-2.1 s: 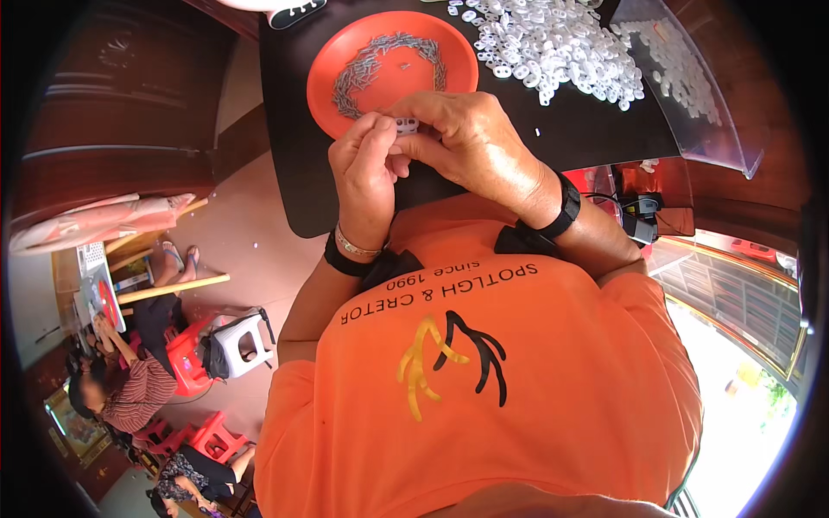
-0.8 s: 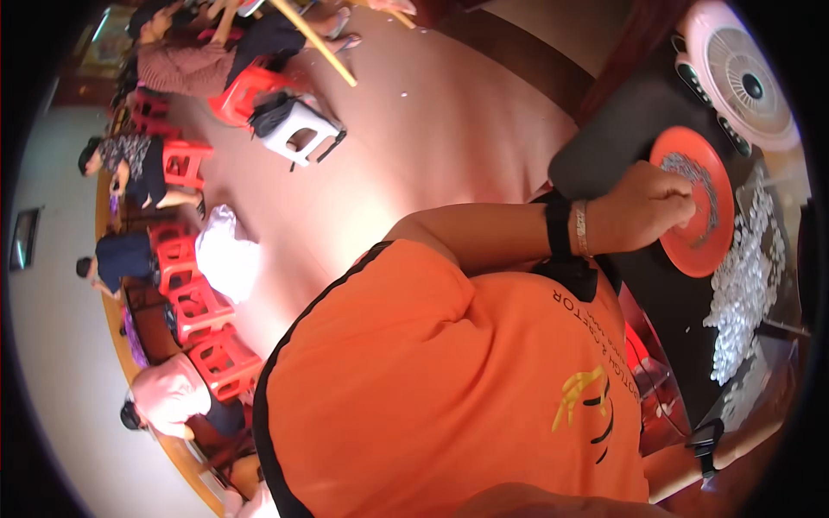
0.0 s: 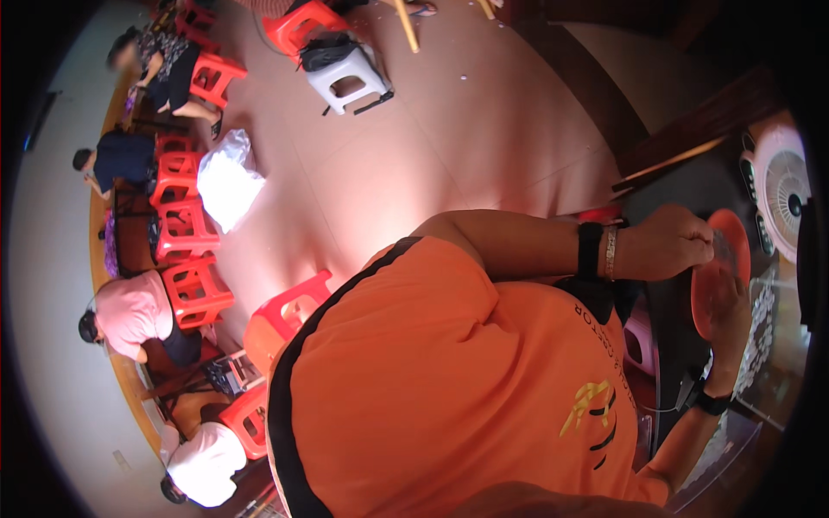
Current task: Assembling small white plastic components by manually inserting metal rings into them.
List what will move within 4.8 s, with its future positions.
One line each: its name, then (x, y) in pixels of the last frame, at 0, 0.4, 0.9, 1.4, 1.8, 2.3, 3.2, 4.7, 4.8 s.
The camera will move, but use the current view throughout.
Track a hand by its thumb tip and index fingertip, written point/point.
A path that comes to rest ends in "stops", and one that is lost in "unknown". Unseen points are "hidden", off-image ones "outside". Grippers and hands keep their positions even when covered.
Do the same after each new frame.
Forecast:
left hand: (706, 252)/(694, 264) (691, 231)/(680, 247) (668, 223)/(659, 242) (690, 262)/(685, 265) (687, 266)/(680, 269) (709, 273)/(710, 263) (721, 253)/(712, 261) (733, 266)/(722, 271) (732, 265)/(721, 270)
right hand: (718, 295)/(723, 267) (731, 290)/(731, 267) (722, 275)/(723, 266) (717, 268)/(720, 262) (718, 274)/(721, 269) (718, 281)/(721, 272) (718, 273)/(728, 278) (729, 274)/(721, 264) (726, 276)/(722, 266)

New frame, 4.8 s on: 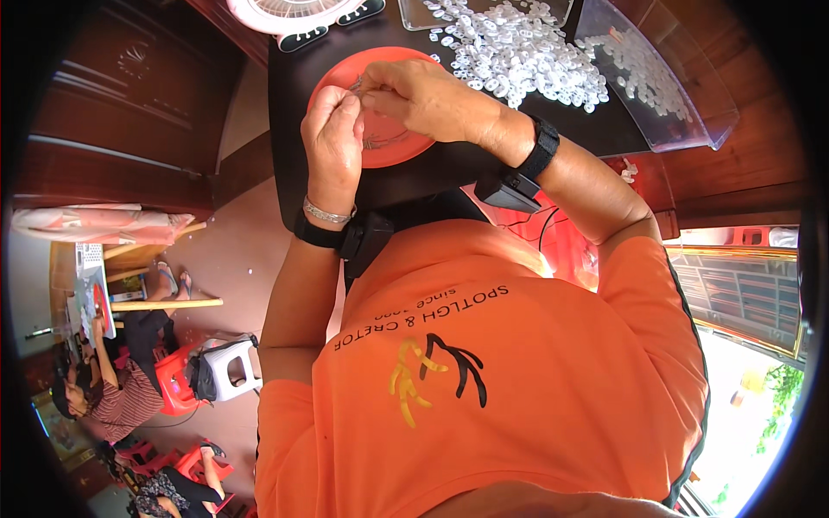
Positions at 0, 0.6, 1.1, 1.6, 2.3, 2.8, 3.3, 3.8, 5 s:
small white plastic clip: hidden hidden hidden hidden (363, 177) (356, 161) (351, 165) (344, 169) (355, 148)
left hand: (351, 93)/(359, 109) (349, 96)/(356, 108) (361, 110)/(371, 112) (367, 130)/(389, 140) (353, 169)/(361, 191) (351, 162)/(359, 181) (346, 167)/(353, 183) (339, 169)/(347, 183) (351, 149)/(360, 165)
right hand: (366, 98)/(364, 98) (444, 38)/(441, 32) (437, 54)/(436, 45) (397, 145)/(395, 139) (396, 108)/(393, 106) (396, 94)/(393, 87) (389, 80)/(385, 77) (379, 131)/(378, 128) (362, 126)/(360, 137)

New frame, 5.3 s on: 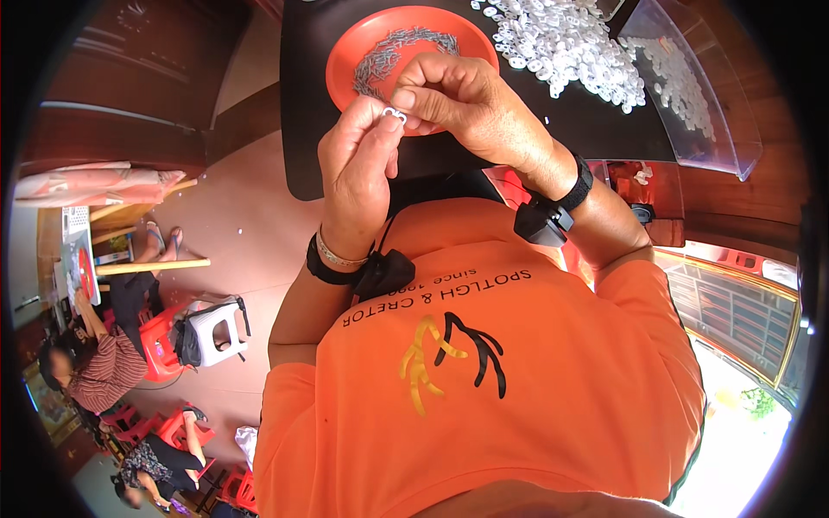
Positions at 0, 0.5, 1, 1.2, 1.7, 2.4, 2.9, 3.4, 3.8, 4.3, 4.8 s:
white two-hole plastic cover: hidden hidden (521, 53) (501, 36) (399, 103) (396, 95) (392, 102) (391, 113) (392, 120) (398, 125) hidden
left hand: (392, 115)/(392, 142) (381, 119)/(385, 140) (384, 120)/(389, 140) (394, 118)/(400, 137) (380, 107)/(396, 121) (384, 115)/(387, 135) (381, 110)/(394, 123) (371, 104)/(391, 117) (371, 118)/(395, 132) (377, 119)/(403, 130) (368, 119)/(392, 123)
right hand: (398, 96)/(396, 111) (444, 70)/(440, 73) (516, 57)/(516, 49) (503, 47)/(495, 37) (414, 98)/(410, 96) (412, 96)/(400, 87) (402, 118)/(394, 103) (400, 135)/(393, 106) (394, 141)/(390, 111) (399, 143)/(396, 120) unknown

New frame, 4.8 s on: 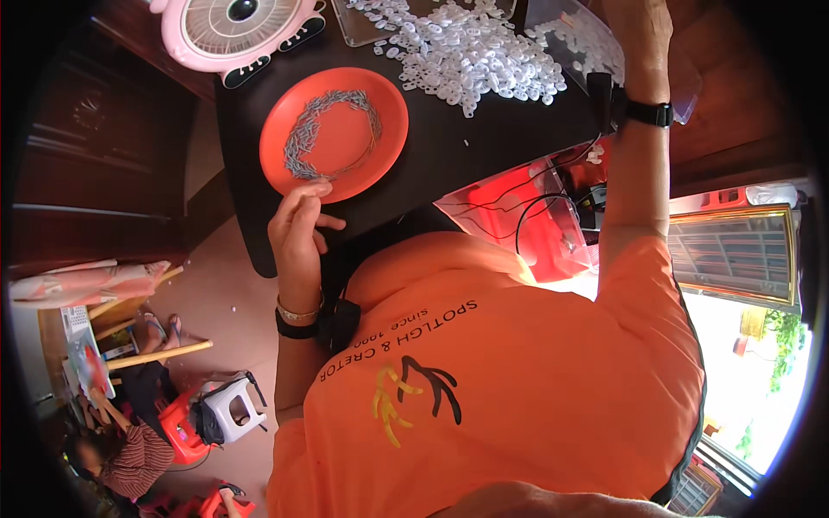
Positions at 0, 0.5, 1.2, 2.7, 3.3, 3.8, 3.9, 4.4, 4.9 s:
red plate of metal pins: (334, 135) (305, 176) (320, 150) stops
small white plastic clip: hidden hidden (362, 92) (280, 217) (288, 212) (296, 208) (298, 204) (317, 201) (322, 200)
left hand: (302, 194)/(326, 190) (248, 236)/(269, 227) (282, 211)/(299, 200) (280, 220)/(289, 231) unknown
right hand: outside (399, 67)/(394, 59) (361, 91)/(356, 86) (335, 132)/(330, 129) (337, 136)/(333, 132) (328, 128)/(320, 121) (329, 132)/(317, 130) (311, 188)/(325, 195) (315, 190)/(330, 191)

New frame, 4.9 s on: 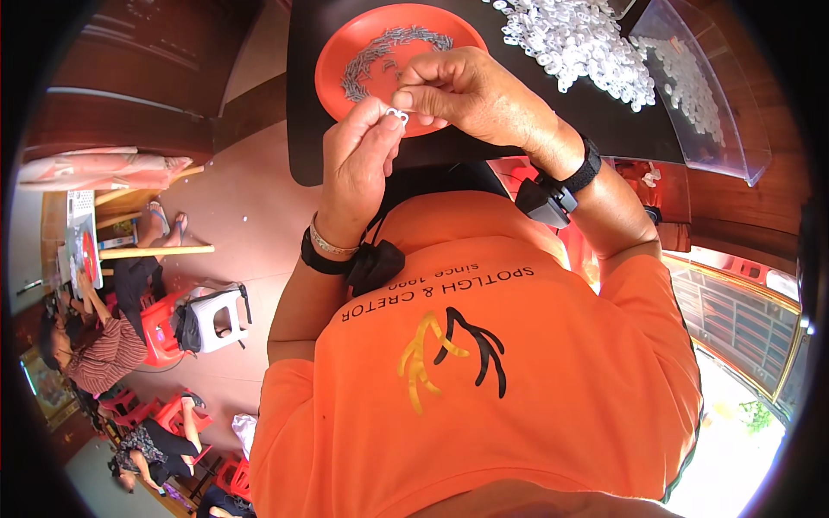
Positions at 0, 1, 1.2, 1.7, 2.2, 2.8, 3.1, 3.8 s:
small white plastic clip: (396, 115) (376, 124) (381, 126) (382, 121) (371, 125) (376, 110) (359, 107) (363, 117)
white two-hole plastic cover: hidden hidden hidden hidden hidden (378, 82) (369, 93) (380, 105)
small metal pin: (400, 110) (380, 115) (386, 116) (388, 112) (377, 116) (379, 99) hidden hidden
left hand: (393, 117)/(398, 138) (370, 124)/(377, 143) (373, 124)/(381, 142) (377, 123)/(383, 143) (364, 125)/(374, 144) (365, 108)/(388, 117) (347, 108)/(371, 113) (349, 117)/(368, 126)
right hand: (395, 102)/(406, 110) (492, 41)/(493, 33) (488, 56)/(487, 45) (515, 4)/(513, 0) (500, 3)/outside (392, 78)/(365, 60) (387, 98)/(361, 85) (391, 111)/(380, 101)

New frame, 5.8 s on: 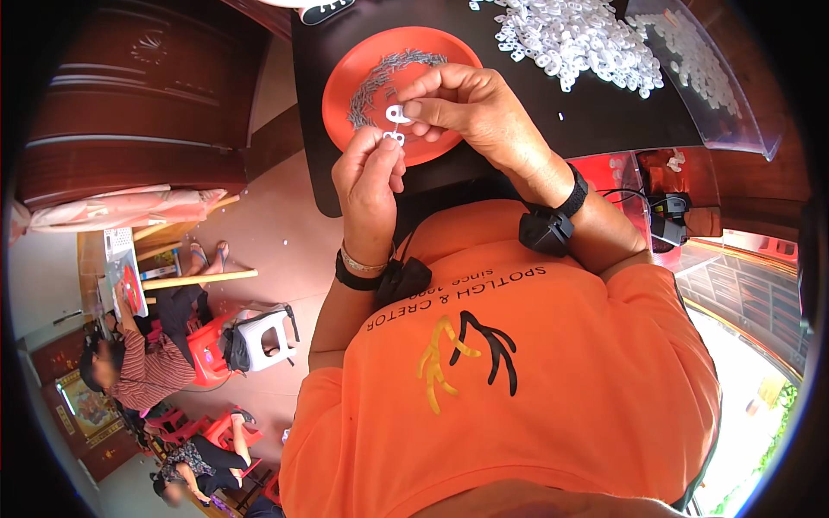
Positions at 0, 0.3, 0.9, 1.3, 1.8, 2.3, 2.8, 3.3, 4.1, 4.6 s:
small white plastic clip: (394, 137) (394, 137) (396, 138) (398, 139) (397, 141) (398, 134) (409, 146) (412, 137) hidden hidden
white two-hole plastic cover: (398, 114) (396, 114) (397, 114) (400, 116) (399, 123) (397, 124) (408, 135) (412, 134) hidden hidden
right hand: (411, 107)/(402, 104) (411, 112)/(402, 107) (410, 114)/(402, 107) (413, 110)/(406, 108) (410, 119)/(402, 115) (407, 149)/(399, 128) (411, 164)/(401, 130) (411, 155)/(407, 130) unknown

